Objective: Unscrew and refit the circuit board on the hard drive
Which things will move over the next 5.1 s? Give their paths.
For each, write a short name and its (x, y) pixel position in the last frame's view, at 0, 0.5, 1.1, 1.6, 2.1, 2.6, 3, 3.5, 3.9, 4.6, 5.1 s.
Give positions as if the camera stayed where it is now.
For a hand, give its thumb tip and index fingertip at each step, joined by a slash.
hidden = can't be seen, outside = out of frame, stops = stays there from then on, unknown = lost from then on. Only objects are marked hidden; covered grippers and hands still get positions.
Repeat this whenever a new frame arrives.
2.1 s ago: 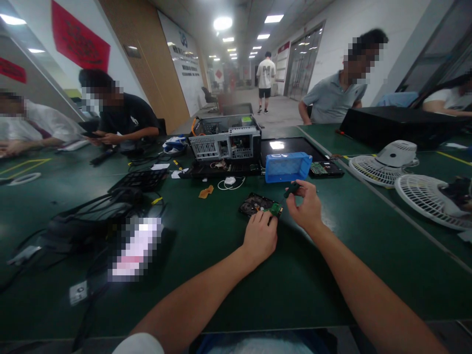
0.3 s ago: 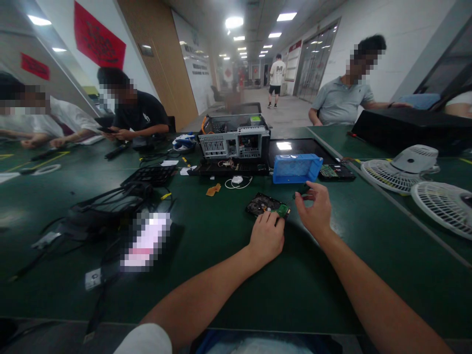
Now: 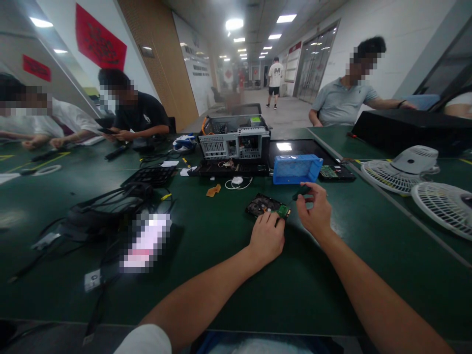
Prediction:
dark green screwdriver: (302, 193) (299, 191) (304, 198) (339, 193) (328, 199) (324, 201) (326, 201) (311, 201) (290, 213) (295, 210) (289, 213)
right hand: (298, 195)/(306, 182) (295, 196)/(306, 181) (294, 193)/(302, 187) (333, 192)/(334, 187) (324, 199)/(326, 196) (320, 201)/(323, 201) (321, 201)/(325, 202) (306, 198)/(305, 198) (285, 215)/(281, 214) (287, 210)/(285, 212) (284, 215)/(282, 216)

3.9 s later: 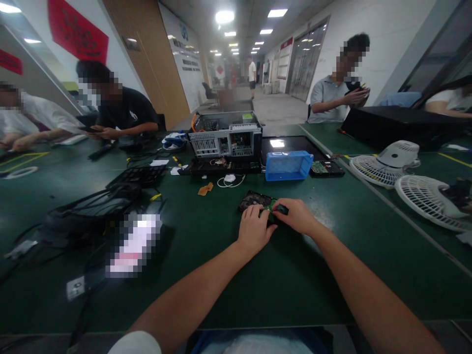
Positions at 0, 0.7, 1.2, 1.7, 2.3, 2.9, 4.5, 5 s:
dark green screwdriver: (282, 208) (287, 205) (281, 209) (283, 208) (303, 191) (301, 193) (291, 195) (289, 193)
right hand: (277, 211)/(273, 210) (279, 206)/(277, 207) (276, 211)/(274, 212) (277, 209)/(275, 210) (298, 184)/(295, 184) (306, 180)/(305, 184) (282, 190)/(289, 184) (282, 196)/(291, 176)

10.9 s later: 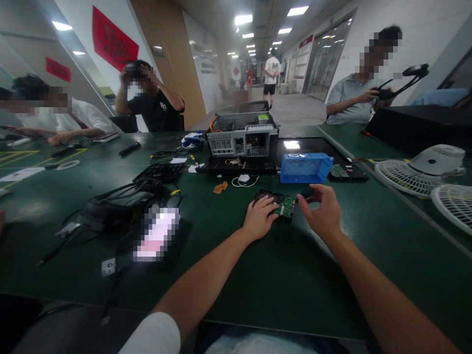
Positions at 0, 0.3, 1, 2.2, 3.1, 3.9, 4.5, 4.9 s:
dark green screwdriver: (310, 199) (305, 192) (307, 196) (336, 201) (299, 212) (301, 213) (318, 200) (311, 199)
left hand: (276, 214)/(279, 206) (276, 214)/(279, 207) (276, 214)/(280, 206) (277, 214)/(281, 206) (280, 224)/(279, 202) (279, 220)/(281, 205) stops
right hand: (300, 197)/(311, 185) (304, 196)/(311, 183) (300, 196)/(313, 183) (332, 202)/(332, 201) (293, 212)/(292, 213) (294, 212)/(291, 214) (321, 184)/(316, 190) (313, 187)/(309, 195)

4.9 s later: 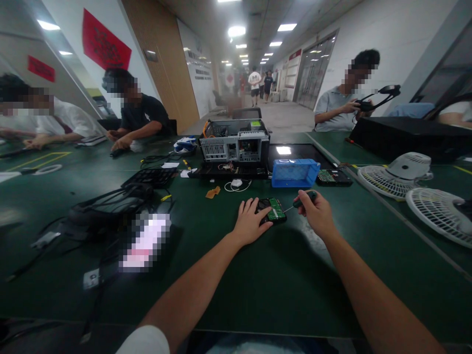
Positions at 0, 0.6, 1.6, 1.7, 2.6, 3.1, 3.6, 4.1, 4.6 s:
right hand: (301, 191)/(298, 199) (295, 195)/(295, 202) (297, 194)/(295, 202) (298, 193)/(296, 201) (292, 195)/(294, 189) (309, 191)/(291, 191) (303, 191)/(291, 191) (301, 194)/(292, 196) (305, 191)/(292, 194)

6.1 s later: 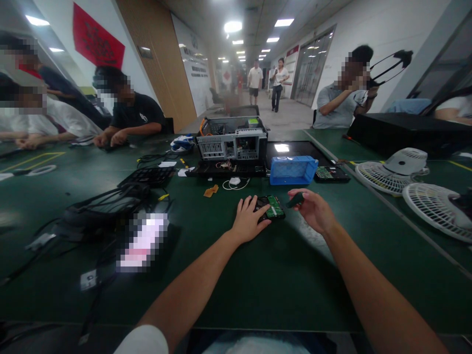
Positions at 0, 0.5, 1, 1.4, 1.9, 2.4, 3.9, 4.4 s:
right hand: (303, 193)/(295, 193) (303, 197)/(290, 196) (291, 198)/(291, 199) (302, 188)/(289, 186) (297, 192)/(292, 193) (301, 189)/(292, 190) (297, 195)/(292, 192) (294, 203)/(288, 198)

